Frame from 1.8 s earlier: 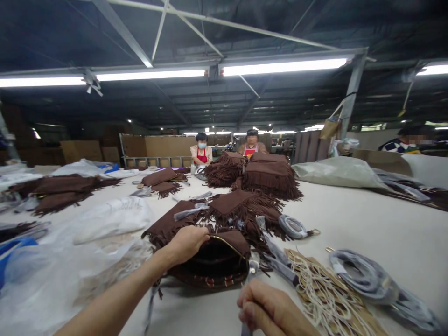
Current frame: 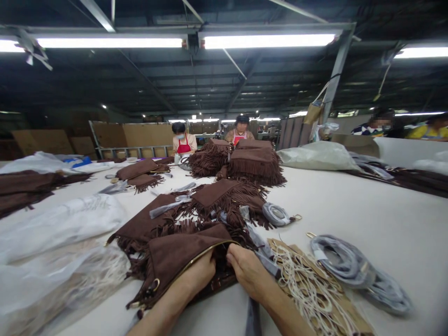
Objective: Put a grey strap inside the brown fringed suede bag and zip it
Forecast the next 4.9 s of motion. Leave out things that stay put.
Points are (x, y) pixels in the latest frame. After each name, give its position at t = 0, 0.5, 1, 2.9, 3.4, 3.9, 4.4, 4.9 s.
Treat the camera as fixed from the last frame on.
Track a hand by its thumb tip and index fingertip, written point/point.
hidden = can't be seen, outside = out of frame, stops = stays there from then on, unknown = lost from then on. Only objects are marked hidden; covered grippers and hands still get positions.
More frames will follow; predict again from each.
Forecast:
brown fringed suede bag: (186, 259) (185, 259) (187, 257) (216, 235) (186, 263) stops
coiled grey strap with gold clasp: (277, 215) (277, 215) (277, 215) (277, 215) (271, 207) (254, 199) (178, 263) (169, 269)
right hand: (231, 255)/(231, 264) (226, 258)/(225, 266) (230, 260)/(228, 271) (214, 259)/(216, 258) unknown

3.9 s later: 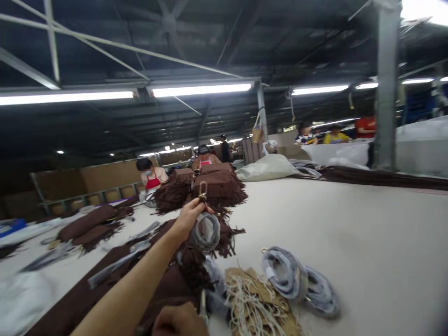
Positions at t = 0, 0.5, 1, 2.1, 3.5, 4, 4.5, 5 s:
coiled grey strap with gold clasp: (206, 231) outside outside outside outside stops
left hand: (206, 205)/(210, 213) (131, 317)/outside (133, 320)/(145, 315) (140, 299)/(143, 309) (154, 319)/(154, 334) (154, 318)/(153, 333) (154, 319)/(152, 334) (156, 329)/outside

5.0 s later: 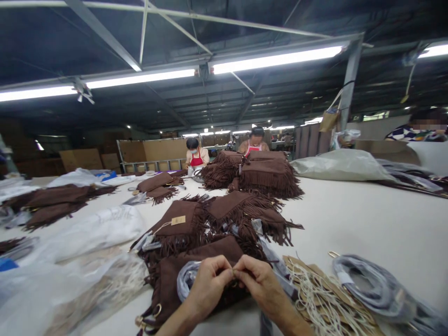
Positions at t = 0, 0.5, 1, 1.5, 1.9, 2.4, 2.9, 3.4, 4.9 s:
brown fringed suede bag: (199, 273) (199, 273) (199, 273) (196, 293) (212, 282) (209, 297) (203, 296) (191, 302) hidden
coiled grey strap with gold clasp: (190, 280) (195, 288) (241, 278) (231, 289) hidden hidden hidden hidden hidden
left hand: (234, 273)/(232, 284) (191, 273)/(191, 268) (231, 277)/(237, 250) (197, 255)/(198, 266) (207, 280)/(213, 285) (189, 312)/(200, 310) outside/(165, 316) outside unknown
right hand: (236, 271)/(238, 283) (249, 250)/(244, 251) (242, 266)/(237, 259) (244, 302)/(236, 273) unknown

